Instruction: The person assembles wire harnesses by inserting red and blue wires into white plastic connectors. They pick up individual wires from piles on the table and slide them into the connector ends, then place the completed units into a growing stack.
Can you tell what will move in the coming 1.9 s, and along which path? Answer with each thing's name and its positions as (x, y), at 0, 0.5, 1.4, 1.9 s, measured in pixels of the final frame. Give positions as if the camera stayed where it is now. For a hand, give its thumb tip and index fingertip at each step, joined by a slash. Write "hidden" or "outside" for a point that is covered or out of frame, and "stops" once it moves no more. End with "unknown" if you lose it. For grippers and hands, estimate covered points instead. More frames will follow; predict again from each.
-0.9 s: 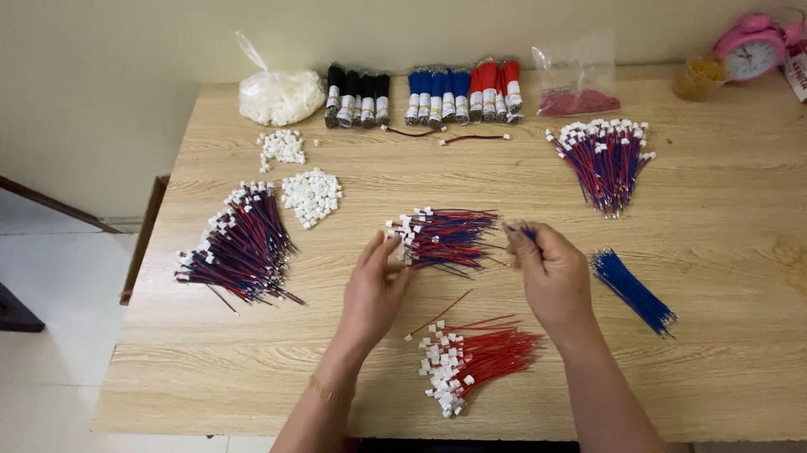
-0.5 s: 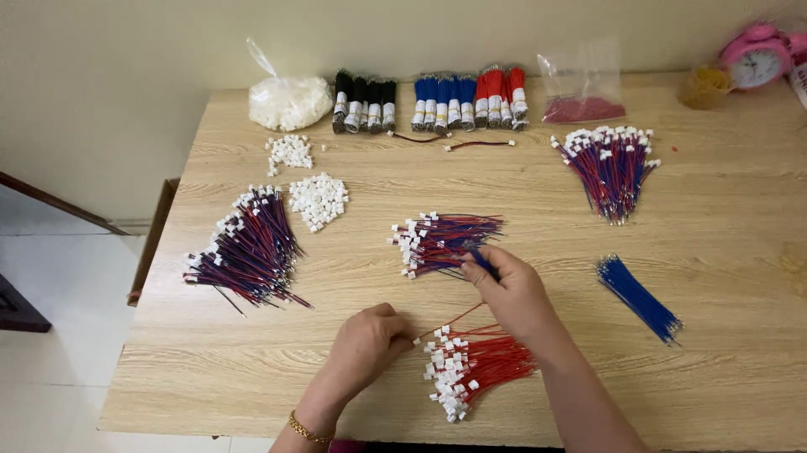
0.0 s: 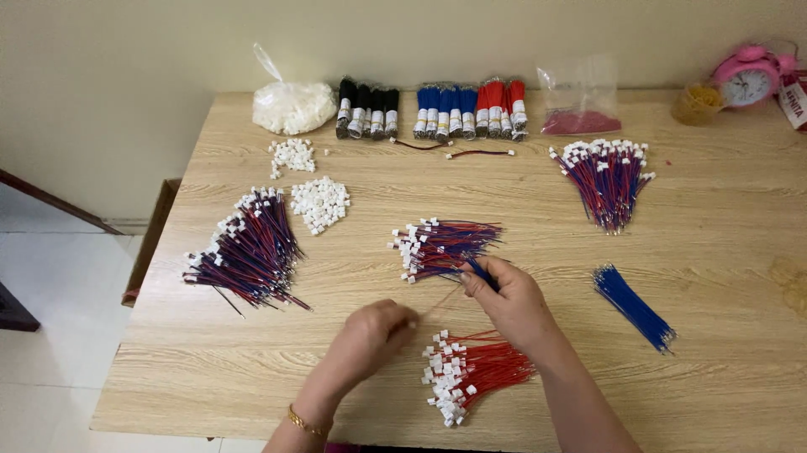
red wire with white connector: (438, 305) (449, 274) stops
left hand: (414, 328)/(419, 323) (448, 279)/(451, 270) (438, 272)/(449, 264) (437, 267)/(450, 268)

